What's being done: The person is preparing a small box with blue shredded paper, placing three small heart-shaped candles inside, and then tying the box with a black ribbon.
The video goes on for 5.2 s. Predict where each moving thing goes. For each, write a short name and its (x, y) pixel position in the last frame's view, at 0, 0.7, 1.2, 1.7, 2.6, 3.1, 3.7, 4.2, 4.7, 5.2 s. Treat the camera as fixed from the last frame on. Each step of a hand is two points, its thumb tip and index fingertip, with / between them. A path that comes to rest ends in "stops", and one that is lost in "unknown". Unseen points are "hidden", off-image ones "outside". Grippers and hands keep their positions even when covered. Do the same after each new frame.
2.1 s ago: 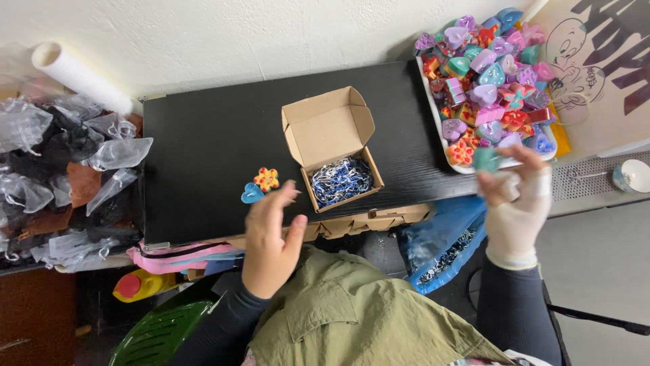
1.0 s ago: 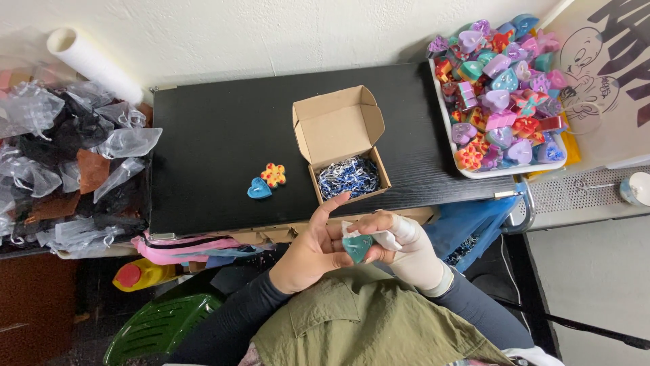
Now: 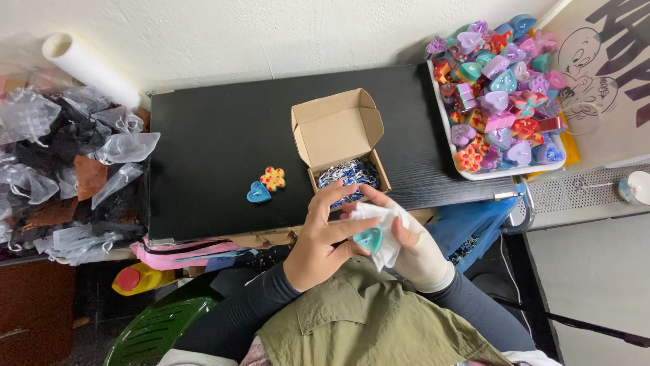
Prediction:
teal heart candle: (369, 239) (361, 243) (281, 210) (244, 206) (253, 190) stops
white tissue: (382, 230) (383, 242) (520, 140) (553, 75) (551, 120) stops
black organza bag: hidden hidden hidden hidden hidden hidden (77, 181) (91, 177) (97, 178) hidden
gray organza bag: (128, 147) (128, 147) (128, 147) (128, 147) (128, 147) (112, 155) (61, 202) (55, 203) (51, 220) (64, 201)
brown organza bag: (90, 176) (90, 176) (90, 176) (90, 176) (90, 176) (90, 176) (102, 185) (114, 194) (118, 202) (112, 182)
left hand: (369, 252)/(373, 222) (362, 262)/(372, 227) (292, 222)/(278, 196) (251, 216)/(230, 193) (261, 198)/(232, 169) (157, 170)/(138, 161) (53, 204)/(58, 199) (29, 195)/(30, 171) (27, 208)/(34, 227) (81, 195)/(68, 197)
right hand: (399, 210)/(367, 188) (367, 241)/(353, 227) (505, 150)/(534, 145) (524, 98)/(569, 58) (354, 191)/(372, 185) (351, 195)/(364, 179) (357, 186)/(367, 178) (357, 183)/(365, 176) (365, 181)/(371, 174) (363, 184)/(369, 177)

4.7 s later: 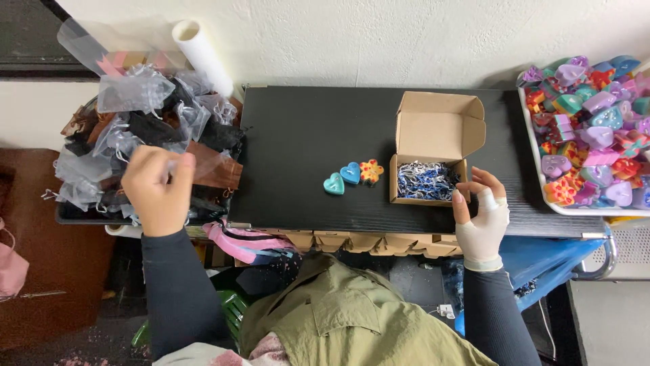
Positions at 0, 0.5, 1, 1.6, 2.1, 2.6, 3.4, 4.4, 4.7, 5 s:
black organza bag: (221, 138) hidden hidden (236, 124) (242, 128) (319, 173) (405, 223) (439, 275) (440, 277) (426, 271)
gray organza bag: (176, 168) (185, 154) (193, 151) (200, 142) (234, 137) (293, 204) (376, 250) (401, 271) (409, 271) (401, 255)
gray organza bag: hidden hidden hidden hidden hidden (271, 184) (356, 222) (409, 246) (414, 246) (400, 235)
brown organza bag: (214, 168) (213, 149) (173, 123) (184, 130) (192, 136) stops
left hand: (167, 151)/(164, 170) (201, 152)/(191, 151) (209, 156)/(188, 142) (198, 135)/(191, 133) (247, 145)/(227, 111) (290, 168)/(291, 180) (373, 209)/(352, 235) (427, 266)/(428, 252) (431, 263)/(432, 250) (413, 241)/(411, 231)
right hand: (455, 192)/(462, 186) (453, 194)/(461, 188) (454, 192)/(462, 188) (455, 193)/(462, 188) (455, 192)/(464, 187) (468, 196)/(474, 200) (397, 245)/(418, 229) (440, 257)/(458, 236) (434, 262)/(445, 232) (444, 270)/(462, 255)

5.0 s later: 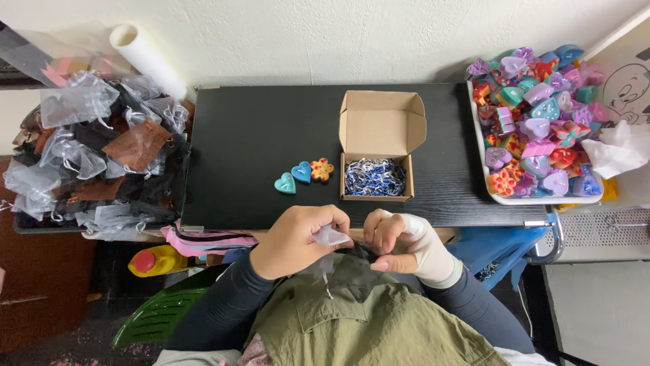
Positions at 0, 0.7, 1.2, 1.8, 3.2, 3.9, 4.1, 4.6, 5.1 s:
orange flower candle: (322, 169) (322, 169) (312, 166) (322, 168) (342, 226) (356, 237) (355, 256) (355, 247) (342, 243)
black organza bag: (353, 272) (337, 255) (298, 220) (299, 211) (342, 231) (357, 245) (355, 255) (357, 238) (347, 238)
gray organza bag: (325, 259) (296, 290) (289, 253) (291, 251) (330, 268) (333, 276) (327, 280) (328, 265) (321, 261)
gray organza bag: (330, 237) (301, 234) (283, 232) (288, 219) (325, 235) (335, 241) (335, 249) (322, 231) (318, 218)
left hand: (346, 242)/(343, 232) (329, 263)/(364, 262) (305, 238)/(289, 206) (308, 226)/(290, 198) (351, 249)/(347, 218) (362, 267)/(362, 233) (355, 286)/(366, 239) (347, 232)/(346, 232) (333, 213)/(351, 224)
right hand: (375, 269)/(392, 252) (350, 273)/(347, 266) (322, 187)/(307, 155) (329, 179)/(321, 153) (363, 264)/(361, 230) (362, 271)/(367, 251) (365, 274)/(373, 253) (365, 253)/(379, 202) (365, 242)/(363, 221)

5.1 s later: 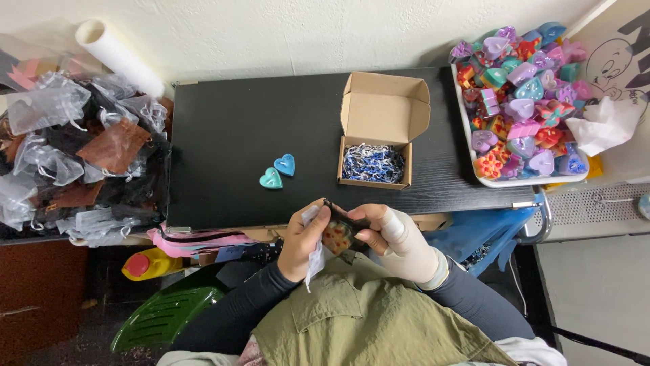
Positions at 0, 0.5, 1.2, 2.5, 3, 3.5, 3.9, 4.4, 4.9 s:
orange flower candle: (336, 237) (330, 240) (332, 246) (392, 206) (368, 183) (347, 188) (346, 189) (344, 189) (346, 176)
cardboard box with shredded paper: (381, 138) (381, 138) (381, 138) (381, 138) (375, 158) (372, 164) (369, 164) (368, 163) (368, 159)
black organza bag: (340, 233) (332, 237) (335, 242) (395, 202) (371, 177) (348, 181) (346, 184) (344, 184) (347, 172)
gray organza bag: (315, 258) (309, 260) (309, 261) (343, 227) (348, 243) (343, 244) (341, 244) (338, 248) (293, 237)
gray organza bag: (310, 215) (304, 209) (309, 211) (345, 203) hidden hidden hidden hidden (290, 213)
left hand: (325, 209)/(344, 218) (319, 202)/(335, 205) (322, 207)/(336, 216) (358, 202)/(356, 188) (347, 221)/(360, 207) (341, 224)/(356, 213) (341, 224)/(353, 211) (350, 227)/(352, 209) (302, 206)/(293, 198)
right hand: (359, 236)/(356, 215) (357, 251)/(341, 224) (359, 245)/(345, 217) (395, 210)/(397, 183) (369, 186)/(374, 162) (350, 183)/(361, 164) (347, 181)/(349, 171) (348, 180)/(359, 178) (352, 196)/(364, 186)

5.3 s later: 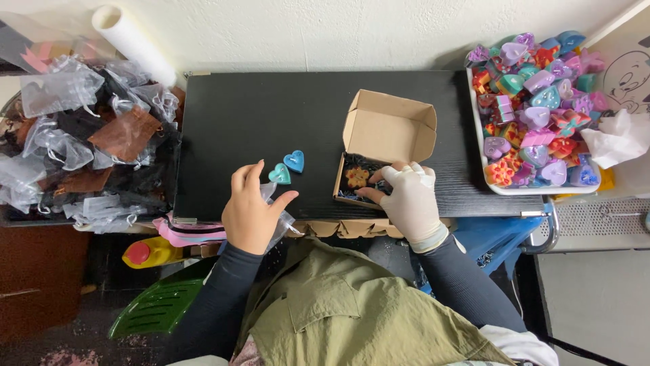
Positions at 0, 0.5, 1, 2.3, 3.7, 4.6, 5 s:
teal heart candle: (279, 174) (281, 177) (361, 232) (357, 260) (387, 227) (346, 223) (351, 247)
gray organza bag: (278, 222) (277, 223) (326, 252) (331, 252) (347, 229) (340, 225) (349, 240)
gray organza bag: (267, 191) (266, 193) (332, 228) (326, 205) (329, 240) stops
left hand: (295, 194)/(259, 164) (282, 189)/(266, 181) (343, 233)/(349, 212) (341, 201)/(342, 189) (348, 245)/(347, 213) (355, 241)/(341, 213) (357, 257)/(351, 224)
right hand: (359, 193)/(377, 183) (402, 190)/(411, 197) (368, 245)/(348, 204) (359, 287)/(342, 246) (381, 251)/(390, 211) (346, 260)/(359, 232) (361, 244)/(370, 234)

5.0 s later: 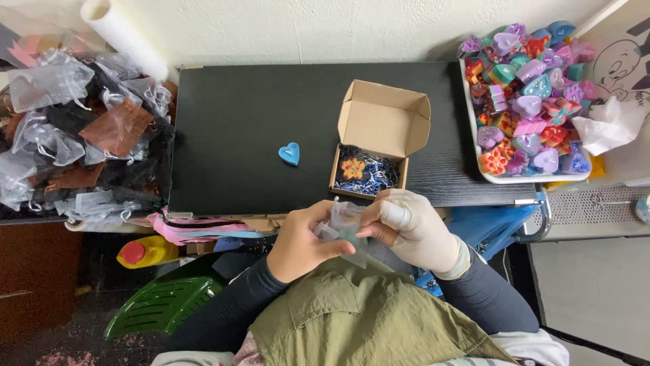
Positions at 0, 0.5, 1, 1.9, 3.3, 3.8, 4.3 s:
teal heart candle: (347, 239) (331, 249) (337, 245) (357, 234) (374, 179) (375, 174) (376, 169)
gray organza bag: (345, 233) (336, 243) (340, 243) (364, 224) (380, 177) (389, 171) (382, 171)
gray organza bag: (325, 232) (312, 207) (299, 201) (339, 216) (339, 218) hidden hidden
left hand: (354, 250)/(347, 217) (324, 199)/(344, 214) (310, 187)/(325, 201) (355, 219)/(358, 218) (353, 215)/(346, 198) (373, 185)/(377, 179) (365, 182)/(376, 176)
right hand: (357, 236)/(367, 226) (359, 246)/(367, 229) (380, 274)/(395, 266) (369, 231)/(377, 182) (379, 178)/(410, 162) (394, 182)/(409, 174) (390, 214)/(404, 200)

